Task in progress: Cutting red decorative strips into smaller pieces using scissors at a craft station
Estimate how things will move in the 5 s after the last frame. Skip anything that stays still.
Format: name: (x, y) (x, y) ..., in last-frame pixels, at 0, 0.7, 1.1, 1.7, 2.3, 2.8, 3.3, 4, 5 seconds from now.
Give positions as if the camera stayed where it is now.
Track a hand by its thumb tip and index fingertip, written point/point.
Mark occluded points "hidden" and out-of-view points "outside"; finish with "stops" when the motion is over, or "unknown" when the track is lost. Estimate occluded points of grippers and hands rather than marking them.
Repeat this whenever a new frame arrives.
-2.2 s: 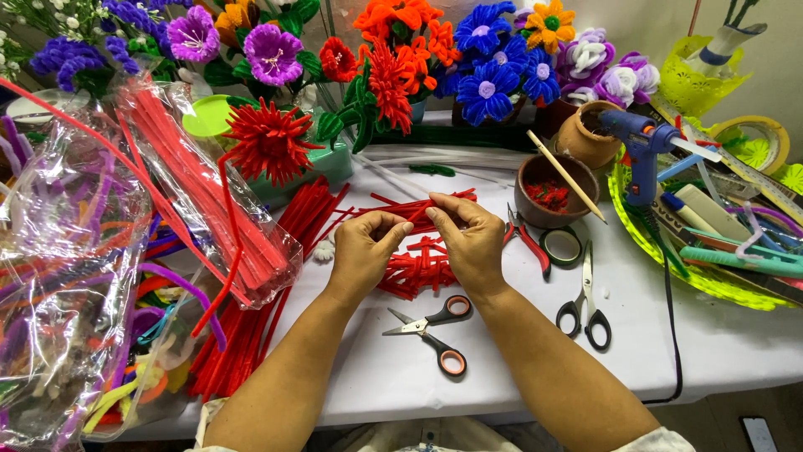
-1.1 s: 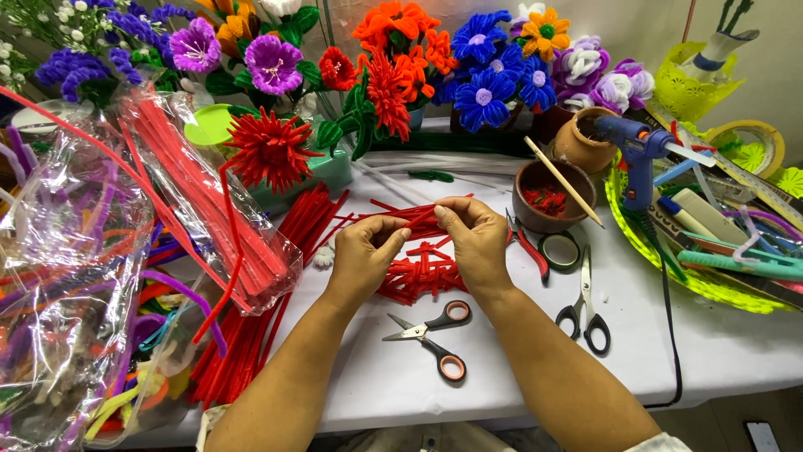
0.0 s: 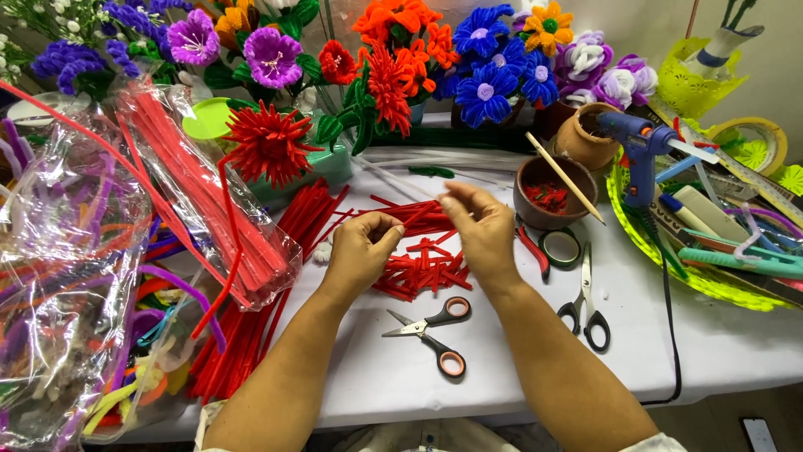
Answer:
small scissors with black and orange handles: (429, 331) (429, 331) (429, 331) (429, 331) (429, 331) (446, 329) (446, 289) (436, 284) (431, 283)
short bunch of red pipe cleaners: (417, 217) (410, 218) (407, 221) (419, 222) (409, 218) (415, 219) (413, 216) (425, 235) (422, 248)
left hand: (400, 230)/(403, 229) (397, 227)/(399, 226) (398, 228)/(400, 227) (408, 232)/(411, 231) (395, 228)/(397, 230) (400, 230)/(402, 236) (398, 230)/(402, 232) (411, 247)/(416, 249) (411, 259)/(413, 261)
right hand: (441, 199)/(442, 184) (438, 223)/(421, 226) (425, 289)/(418, 275) (429, 254)/(433, 250) (451, 355)/(453, 311) (470, 343)/(471, 322) (439, 307)/(455, 311) (430, 297)/(445, 311) (424, 294)/(448, 315)

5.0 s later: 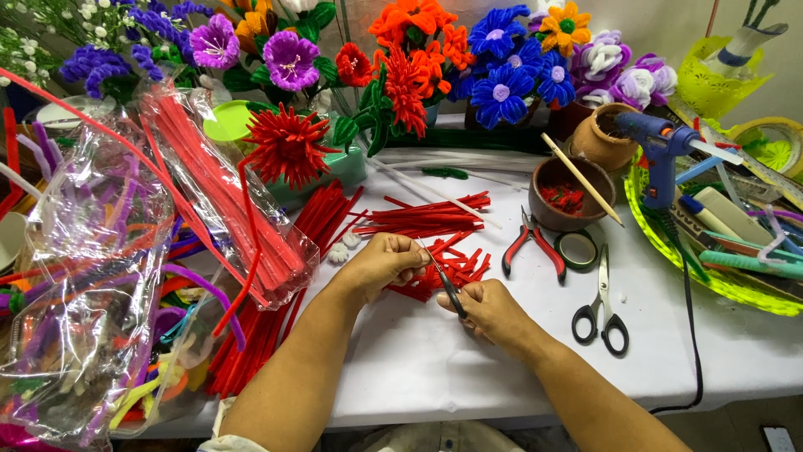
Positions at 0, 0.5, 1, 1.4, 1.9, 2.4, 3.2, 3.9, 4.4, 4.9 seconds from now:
small scissors with black and orange handles: (447, 285) (447, 283) (449, 330) (440, 320) stops
short bunch of red pipe cleaners: (438, 250) (437, 248) (408, 224) (424, 231) (431, 234) (434, 228) (415, 208) (434, 226) (437, 230) (437, 234)
left hand: (426, 260)/(428, 263) (424, 259)/(427, 262) (406, 223)/(406, 226) (421, 239)/(422, 226) (424, 238)/(427, 235) (419, 246)/(420, 245) (410, 223)/(412, 223) (418, 237)/(421, 236) (420, 242)/(425, 240) (422, 246)/(429, 243)
right hand: (439, 295)/(463, 317) (439, 296)/(469, 317) (471, 360)/(468, 307) (462, 298)/(454, 298) (438, 229)/(436, 230) (451, 220)/(448, 225) (450, 260)/(449, 257) (449, 236)/(442, 207) (448, 236)/(443, 205) (449, 230)/(451, 210)

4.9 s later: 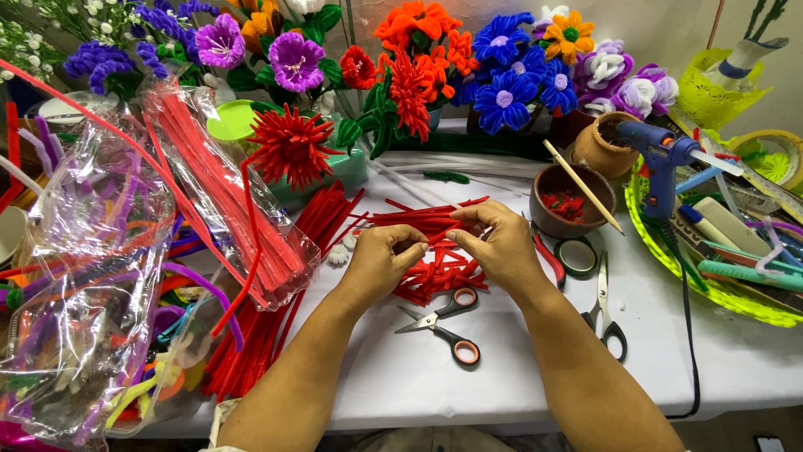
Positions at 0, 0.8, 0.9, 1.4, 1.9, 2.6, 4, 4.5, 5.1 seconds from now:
right hand: (450, 234)/(452, 214) (448, 239)/(450, 216) (449, 238)/(449, 217) (457, 231)/(449, 224) (458, 232)/(451, 226) (450, 238)/(447, 226) (450, 240)/(446, 228) stops

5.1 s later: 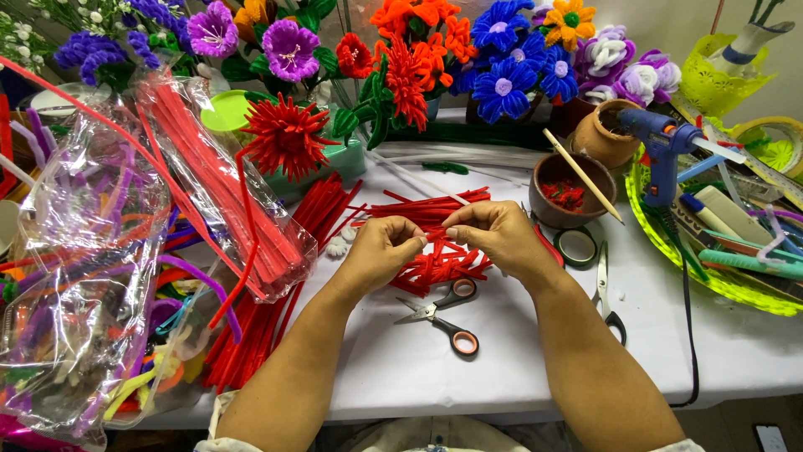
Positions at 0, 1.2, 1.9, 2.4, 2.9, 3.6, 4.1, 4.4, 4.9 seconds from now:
small scissors with black and orange handles: (438, 315) (445, 328) (468, 284) (451, 282) (453, 281) (452, 284) (442, 324) stops
short bunch of red pipe cleaners: (435, 235) (429, 219) (437, 236) (443, 241) (441, 250) (436, 250) (430, 247) hidden hidden
left hand: (423, 244)/(424, 244) (416, 228)/(416, 234) (421, 232)/(424, 231) (432, 250)/(432, 253) (429, 257)/(432, 259) (425, 255)/(429, 255) (428, 256)/(431, 240) (399, 220)/(407, 215) (406, 242)/(409, 226)
right hand: (445, 234)/(441, 222) (469, 341)/(466, 323) (459, 313)/(472, 311) (442, 300)/(460, 314) (443, 291)/(469, 315) (442, 297)/(468, 322) (467, 351)/(470, 328) (461, 281)/(452, 279) (446, 214)/(446, 214)

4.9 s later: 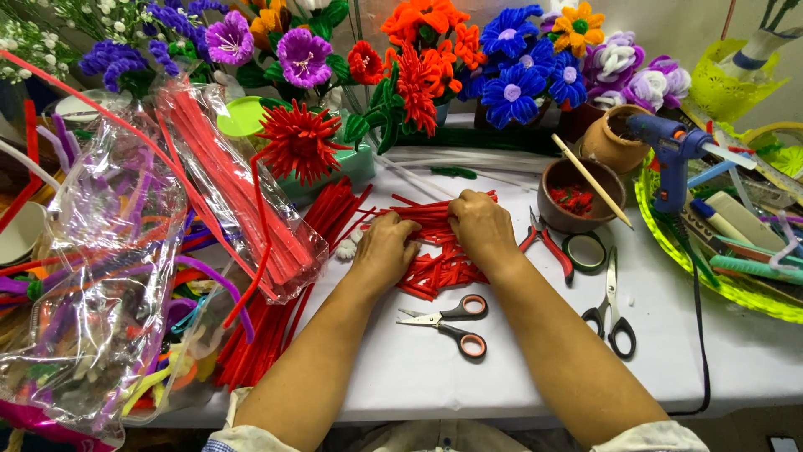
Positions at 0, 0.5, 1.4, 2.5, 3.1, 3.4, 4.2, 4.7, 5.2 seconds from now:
long bunch of red pipe cleaners: hidden (433, 211) (427, 208) (411, 208) (411, 208) (405, 210) (412, 211) (430, 230) (444, 282)
left hand: (414, 246)/(417, 230) (424, 247)/(424, 233) (408, 205)/(412, 210) (404, 211)/(397, 201) (393, 197)/(407, 198) (386, 193)/(357, 173) (388, 195)/(366, 177) (419, 208)/(391, 180) (444, 236)/(435, 202)
right hand: (454, 218)/(454, 218) (453, 223)/(452, 217) (447, 213)/(447, 212) (437, 221)/(435, 220) (435, 225)/(437, 218) (430, 234)/(428, 221) (434, 228)/(432, 216) (433, 231)/(429, 218) (444, 223)/(444, 210)

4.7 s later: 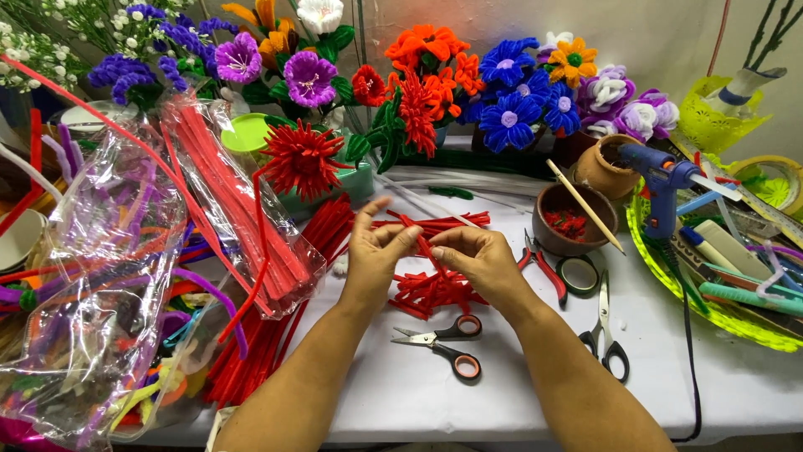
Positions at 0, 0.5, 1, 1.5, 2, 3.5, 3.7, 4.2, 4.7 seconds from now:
long bunch of red pipe cleaners: (427, 250) (440, 302) (433, 295) (437, 299) (424, 316) (415, 295) stops
left hand: (417, 228)/(389, 200) (440, 256)/(432, 222) (432, 251)/(418, 212) (431, 250)/(417, 210) (437, 261)/(436, 230) (421, 244)/(418, 219) stops
right hand: (430, 252)/(426, 238) (441, 244)/(441, 231) (435, 241)/(439, 227) (432, 244)/(432, 231) (438, 245)/(441, 237) (453, 282)/(448, 277) (451, 281)/(449, 277) (451, 282)/(444, 278) (471, 288)/(475, 290)

